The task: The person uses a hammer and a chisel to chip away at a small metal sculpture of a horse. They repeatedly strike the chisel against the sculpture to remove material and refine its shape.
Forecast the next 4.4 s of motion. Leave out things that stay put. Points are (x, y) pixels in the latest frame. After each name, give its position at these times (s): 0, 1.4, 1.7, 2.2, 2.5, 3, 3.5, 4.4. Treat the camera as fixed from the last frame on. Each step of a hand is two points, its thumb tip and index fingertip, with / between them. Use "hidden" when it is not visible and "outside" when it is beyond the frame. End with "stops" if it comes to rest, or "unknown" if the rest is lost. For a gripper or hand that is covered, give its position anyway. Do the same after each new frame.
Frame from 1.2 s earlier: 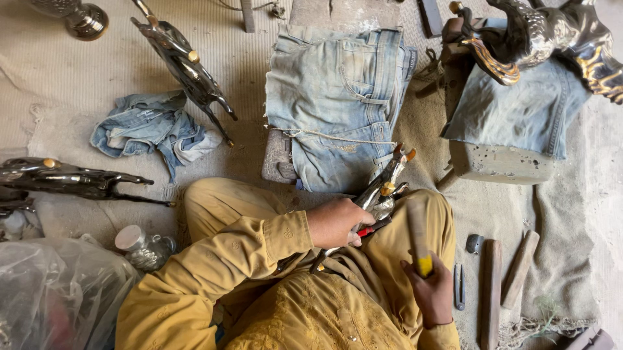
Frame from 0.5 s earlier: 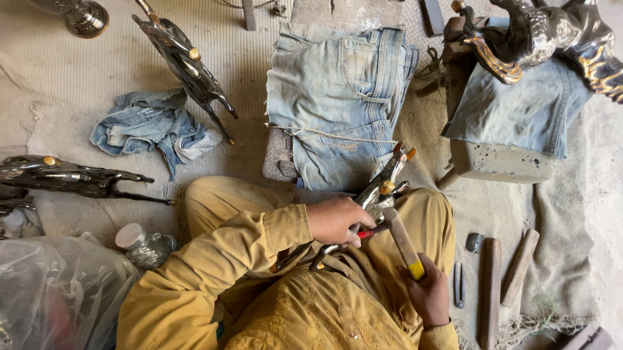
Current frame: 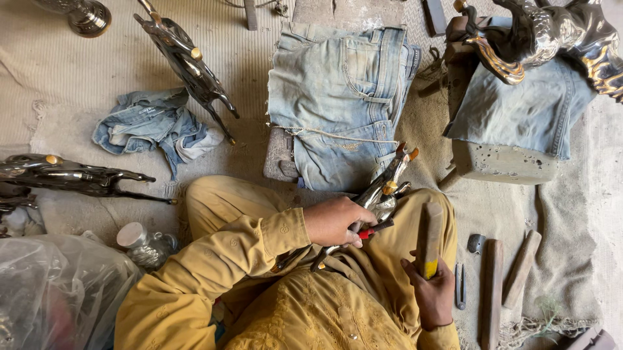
wooden mallet stick with yellow band: (428, 243) (408, 250) (414, 246) (437, 238) (432, 236) (446, 240) (413, 238) (403, 221)
small chisel with red grip: (371, 231) (369, 240) (367, 234) (364, 229) (363, 232) (360, 232) (359, 233) (352, 224)
left hand: (359, 247)/(374, 226) (354, 251)/(372, 238) (354, 250)/(371, 232) (350, 245)/(364, 224) (350, 245)/(368, 225) (349, 249)/(365, 229) (348, 248)/(365, 226) (347, 241)/(351, 215)
right hand: (403, 263)/(411, 256) (401, 264)/(411, 258) (399, 264)/(409, 262) (402, 259)/(411, 250) (405, 257)/(414, 250) (409, 254)/(419, 249) (401, 252)/(412, 245) (406, 241)/(414, 227)

